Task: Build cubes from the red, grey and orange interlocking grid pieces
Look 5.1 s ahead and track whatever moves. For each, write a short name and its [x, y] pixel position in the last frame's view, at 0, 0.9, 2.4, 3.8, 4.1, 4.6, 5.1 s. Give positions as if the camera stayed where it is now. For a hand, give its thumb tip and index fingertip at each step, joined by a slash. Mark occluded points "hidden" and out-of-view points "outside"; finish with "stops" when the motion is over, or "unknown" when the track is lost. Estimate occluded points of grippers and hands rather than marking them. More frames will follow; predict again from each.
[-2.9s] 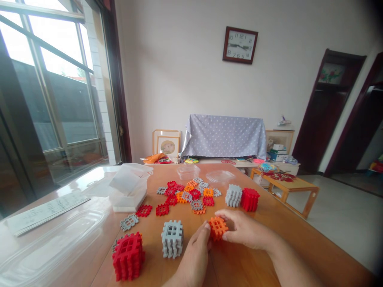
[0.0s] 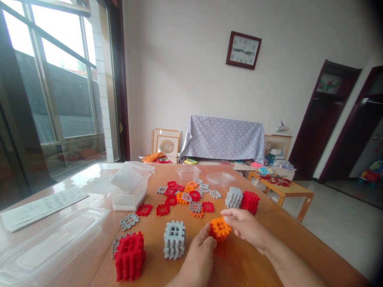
pale orange grid piece: [197, 214] [195, 213] [217, 203] [223, 228] [221, 226] [233, 248] [251, 278]
left hand: [216, 244]/[218, 224] [216, 248]/[219, 224] [217, 249]/[221, 224] [218, 250]/[220, 224] [219, 251]/[224, 224] stops

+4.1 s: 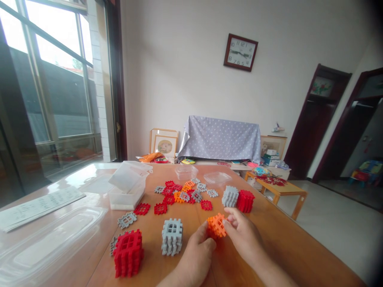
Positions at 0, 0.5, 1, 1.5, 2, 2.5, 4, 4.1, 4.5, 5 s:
stack of orange grid pieces: [215, 229] [219, 230] [216, 230] [215, 230] [220, 236] [217, 231] [215, 224] [215, 230] [216, 233] [218, 228]
pale orange grid piece: [217, 224] [229, 243] [244, 270] stops
bright orange grid piece: hidden hidden hidden hidden [226, 238] [230, 230] [216, 221] [216, 225] [217, 229] hidden
left hand: [215, 246]/[220, 221] [214, 248]/[219, 224] [214, 249]/[216, 222] [212, 249]/[214, 222] [209, 253]/[214, 227] [208, 255]/[214, 227] unknown
right hand: [227, 222]/[225, 212] [222, 249]/[216, 211] [214, 246]/[211, 216] [213, 245]/[209, 214] [232, 235]/[227, 220] [236, 228]/[234, 222] [220, 215]/[217, 215] [222, 213]/[217, 212] [226, 217]/[219, 215] [227, 244]/[216, 221]

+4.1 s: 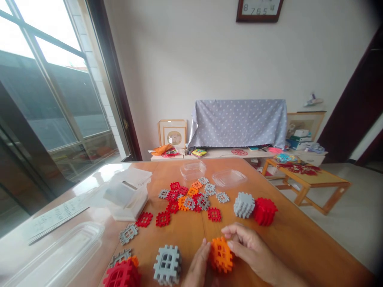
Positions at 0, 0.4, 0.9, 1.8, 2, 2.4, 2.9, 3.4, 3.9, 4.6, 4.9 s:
stack of orange grid pieces: [220, 257] [221, 266] [225, 256] [223, 253] [224, 252] [226, 254] [222, 249] stops
bright orange grid piece: [221, 253] [222, 261] hidden hidden hidden hidden hidden hidden hidden hidden hidden
left hand: [213, 278]/[210, 243] [212, 286]/[211, 247] [216, 276]/[220, 246] [217, 269]/[212, 238] [215, 267]/[211, 236] [214, 266]/[209, 237] [212, 268]/[207, 233] [215, 270]/[208, 232] [217, 267]/[209, 232] [214, 267]/[208, 231] [213, 268]/[208, 231]
right hand: [230, 239]/[224, 233] [234, 251]/[226, 239] [236, 279]/[223, 243] [231, 272]/[224, 236] [233, 262]/[224, 242] [233, 276]/[221, 226] [229, 269]/[216, 226] [230, 269]/[218, 228] [230, 270]/[218, 236] [232, 260]/[221, 233] [231, 251]/[223, 228]

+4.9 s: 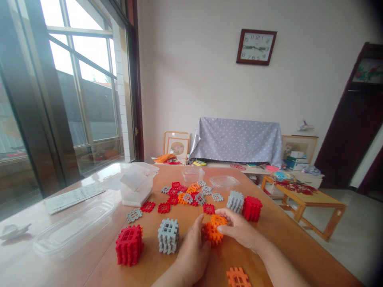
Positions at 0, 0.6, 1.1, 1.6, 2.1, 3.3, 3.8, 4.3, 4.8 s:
stack of orange grid pieces: [213, 231] [212, 234] [212, 232] [212, 233] [213, 234] [212, 234] [213, 238] stops
left hand: [205, 245]/[203, 216] [205, 245]/[202, 218] [205, 245]/[204, 219] [205, 247]/[207, 222] [202, 235]/[202, 218] [205, 248]/[208, 225] [203, 251]/[207, 226] [203, 251]/[205, 224] [207, 249]/[207, 231]
right hand: [220, 230]/[215, 214] [220, 228]/[217, 211] [218, 238]/[212, 217] [219, 217]/[216, 211] [221, 225]/[214, 226] [220, 238]/[218, 229] [223, 247]/[219, 232] [222, 251]/[217, 233] [222, 251]/[217, 234]

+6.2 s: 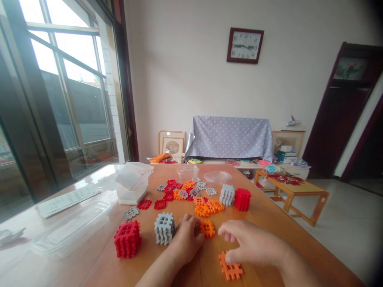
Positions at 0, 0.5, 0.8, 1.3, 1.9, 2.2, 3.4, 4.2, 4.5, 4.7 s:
pale orange grid piece: [230, 265] [228, 264] [226, 261] [209, 226] stops
bright orange grid piece: [215, 206] [215, 206] [215, 206] [215, 206] [215, 206] [215, 206] [213, 205] [218, 212] stops
left hand: [199, 236]/[201, 231] [198, 235]/[200, 231] [197, 238]/[200, 230] [195, 237]/[200, 219] [196, 237]/[200, 218] [199, 235]/[202, 229] stops
right hand: [232, 265]/[223, 242] [244, 276]/[235, 260] [238, 277]/[232, 259] [215, 234]/[215, 223] [212, 236]/[212, 226] [213, 235]/[211, 227] [219, 211]/[216, 207] [223, 222]/[216, 208] [227, 223]/[219, 211] unknown

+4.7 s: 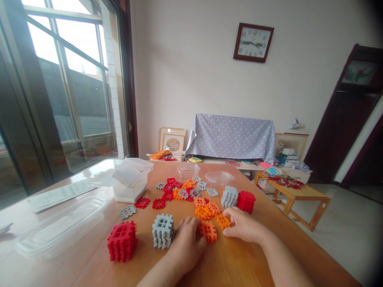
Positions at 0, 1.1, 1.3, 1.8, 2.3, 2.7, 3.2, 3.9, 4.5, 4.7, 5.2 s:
bright orange grid piece: [220, 216] [212, 221] [208, 222] [206, 226] [206, 226] [206, 225] [207, 228] [207, 228] [207, 228] hidden hidden
orange grid piece: [205, 211] [205, 211] [205, 211] [205, 211] [205, 211] [205, 211] [205, 211] [212, 211] [217, 209] [210, 217] [207, 222]
left hand: [200, 239]/[202, 231] [200, 242]/[202, 228] [199, 243]/[201, 223] [200, 244]/[200, 220] [200, 243]/[202, 219] [199, 244]/[200, 218] [204, 243]/[203, 218] [203, 241]/[204, 220] [202, 241]/[203, 220] [202, 242]/[202, 217] [202, 243]/[201, 216]

